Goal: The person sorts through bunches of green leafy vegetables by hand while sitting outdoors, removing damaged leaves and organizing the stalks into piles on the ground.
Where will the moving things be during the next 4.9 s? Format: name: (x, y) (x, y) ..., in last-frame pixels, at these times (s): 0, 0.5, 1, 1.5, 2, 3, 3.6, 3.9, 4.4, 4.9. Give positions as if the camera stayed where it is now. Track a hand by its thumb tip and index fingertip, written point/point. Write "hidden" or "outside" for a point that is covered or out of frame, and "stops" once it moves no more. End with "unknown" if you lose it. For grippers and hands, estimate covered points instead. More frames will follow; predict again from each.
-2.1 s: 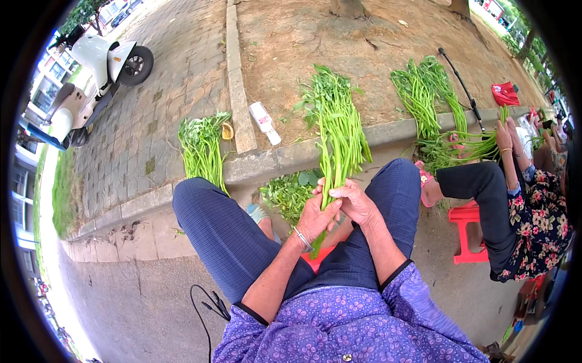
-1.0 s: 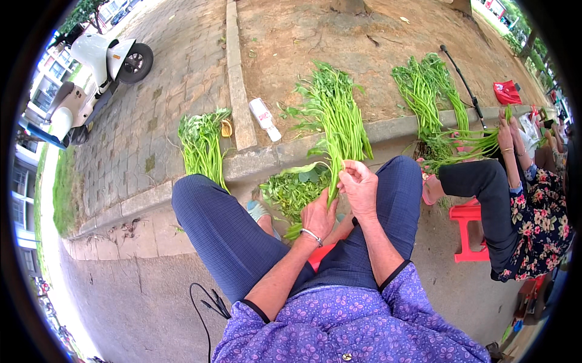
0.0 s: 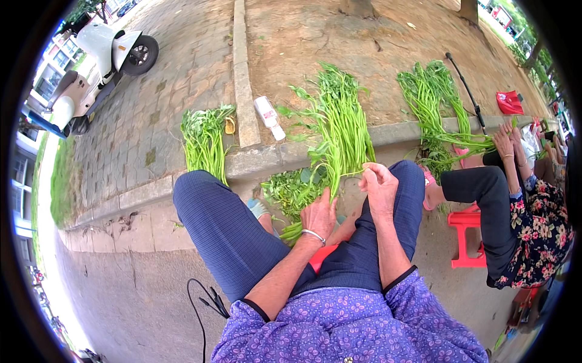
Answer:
bunch of water spinach stalks: (334, 177) (337, 177) (336, 179) (339, 182) (338, 180) (334, 172) (309, 166) (313, 169) (311, 173) (315, 177)
left hand: (335, 200)/(327, 192) (335, 203)/(327, 196) (334, 205)/(328, 197) (345, 198)/(337, 198) (341, 189)/(346, 198) (335, 187)/(337, 190) (308, 171)/(327, 176) (313, 173)/(328, 178) (314, 174)/(319, 179) (315, 176)/(319, 179)
right hand: (367, 171)/(364, 167) (377, 167)/(374, 160) (360, 178)/(355, 173) (358, 180)/(353, 180) (358, 182)/(340, 180) (335, 166)/(332, 166) (359, 173)/(351, 171) (343, 182)/(337, 181) (325, 196)/(320, 194) (333, 187)/(330, 187)

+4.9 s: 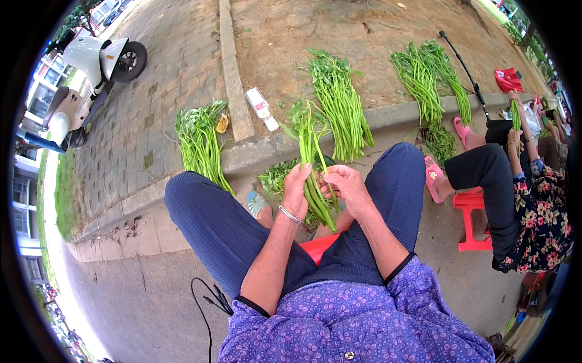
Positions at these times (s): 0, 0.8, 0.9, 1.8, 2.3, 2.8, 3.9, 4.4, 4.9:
bunch of water spinach stalks: (307, 166) (303, 165) (304, 165) (296, 166) (302, 165) (301, 168) (293, 166) (297, 163) (303, 164)
bunch of water spinach stalks: (325, 169) (331, 165) (328, 166) (341, 161) (334, 160) (332, 165) (350, 154) (331, 160) (334, 159)
left hand: (307, 165)/(312, 168) (309, 163)/(309, 162) (312, 162)/(311, 162) (294, 159)/(298, 160) (306, 163)/(306, 161) (309, 165)/(308, 163) (299, 166)/(298, 165) (304, 163)/(304, 161) (309, 167)/(314, 164)
right hand: (326, 175)/(323, 176) (329, 170)/(325, 174) (323, 175)/(322, 177) (342, 164)/(335, 162) (329, 169)/(323, 170) (330, 169)/(330, 172) (351, 154)/(340, 147) (323, 171)/(319, 173) (324, 166)/(322, 168)

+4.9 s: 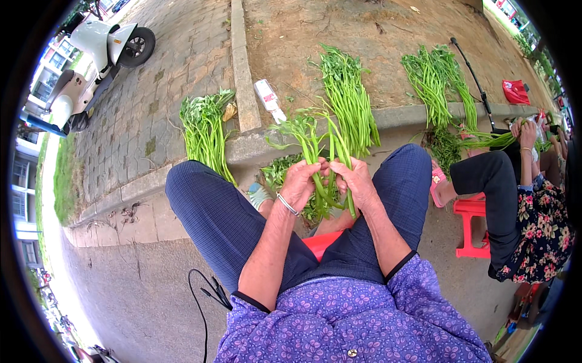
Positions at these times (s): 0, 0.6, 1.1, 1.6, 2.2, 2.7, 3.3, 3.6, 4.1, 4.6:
bunch of water spinach stalks: (312, 160) (299, 165) (306, 154) (314, 159) (283, 163) (290, 154) (278, 148) (267, 147) (238, 133) (278, 140)
bunch of water spinach stalks: (344, 157) (352, 158) (337, 157) (351, 153) (362, 142) (363, 145) (363, 141) (361, 139) (360, 143) (356, 149)
left hand: (318, 163)/(323, 160) (294, 150)/(304, 152) (312, 157)/(314, 148) (322, 167)/(323, 159) (286, 159)/(288, 157) (293, 155)/(298, 149) (281, 150)/(286, 141) (264, 150)/(274, 141) (252, 125)/(257, 130) (295, 144)/(293, 146)
right hand: (334, 163)/(332, 165) (350, 153)/(343, 157) (327, 173)/(328, 169) (344, 157)/(342, 158) (366, 150)/(357, 149) (369, 148)/(357, 146) (371, 150)/(358, 147) (369, 151)/(357, 149) (368, 154)/(353, 154) (362, 157)/(349, 160)

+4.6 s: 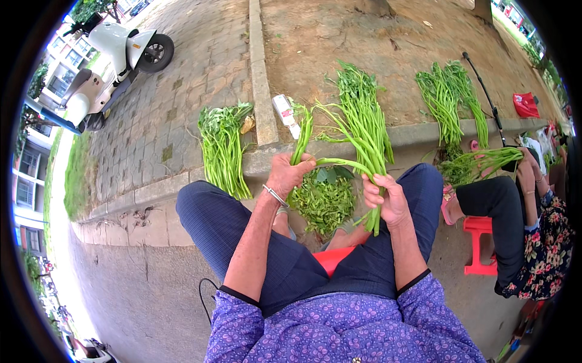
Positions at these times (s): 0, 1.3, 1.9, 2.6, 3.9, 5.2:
bunch of water spinach stalks: (296, 156) (301, 175) (282, 161) (257, 159) (303, 170) (269, 174)
bunch of water spinach stalks: (372, 167) (383, 167) (376, 168) (381, 169) (380, 172) (390, 163)
left hand: (314, 161)/(311, 162) (309, 186)/(306, 188) (291, 162)/(290, 166) (268, 147)/(270, 153) (320, 178)/(317, 178) (280, 158)/(281, 161)
right hand: (377, 175)/(365, 178) (386, 164)/(374, 165) (374, 173)/(365, 176) (382, 172)/(373, 176) (383, 176)/(373, 180) (396, 165)/(383, 166)

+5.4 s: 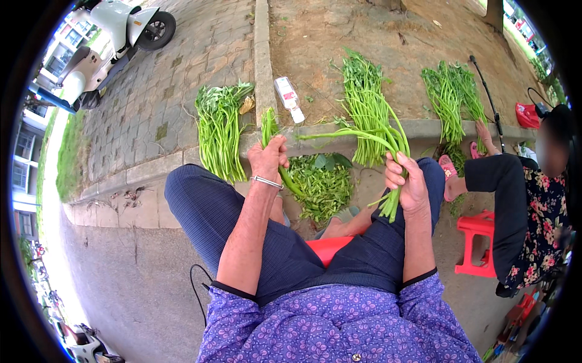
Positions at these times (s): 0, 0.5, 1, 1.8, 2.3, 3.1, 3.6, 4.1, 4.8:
bunch of water spinach stalks: (270, 152) (281, 142) (291, 131) (295, 138) (293, 142) (296, 139) (316, 150) (294, 140) (296, 158)
bunch of water spinach stalks: (397, 150) (444, 130) (405, 182) (370, 221) (381, 217) (434, 169) (437, 177) (418, 199) (447, 135)
left hand: (282, 136)/(282, 139) (294, 131)/(294, 134) (306, 122)/(311, 123) (306, 121)/(309, 122) (302, 126)/(308, 114) (316, 151)/(315, 149) (318, 154)/(315, 153) (302, 143)/(304, 146) (293, 139)/(302, 143)
right hand: (402, 155)/(389, 156) (453, 144)/(445, 158) (421, 215)/(425, 205) (404, 246)/(403, 233) (410, 242)/(413, 231) (461, 191)/(457, 194) (462, 195)/(460, 194) (439, 221)/(449, 220) (441, 145)/(446, 152)

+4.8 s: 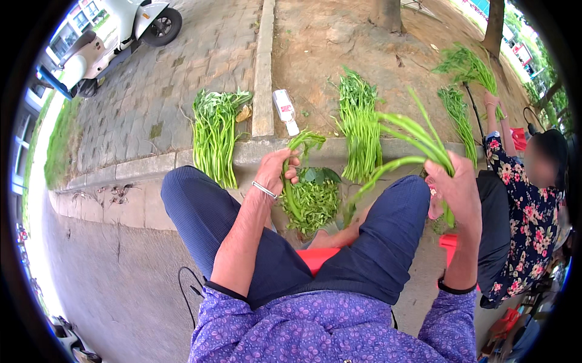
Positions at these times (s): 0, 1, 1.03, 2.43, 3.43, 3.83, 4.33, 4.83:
bunch of water spinach stalks: (287, 168) (283, 166) (286, 163) (328, 177) (324, 178) (306, 171) (303, 169) (330, 179)
bunch of water spinach stalks: (435, 154) (356, 172) (356, 170) (345, 177) (349, 180) (355, 177) (359, 175) (350, 177)
left hand: (287, 149)/(295, 154) (283, 154)/(290, 155) (286, 154)/(292, 154) (329, 182)/(327, 183) (330, 189)/(329, 187) (310, 168)/(316, 169) (306, 165)/(312, 162) (333, 191)/(338, 189)
right hand: (429, 164)/(433, 170) (349, 172)/(348, 177) (348, 170)/(347, 176) (332, 177)/(331, 179) (343, 170)/(338, 171) (349, 169)/(345, 169) (357, 167)/(350, 166) (338, 174)/(337, 176)

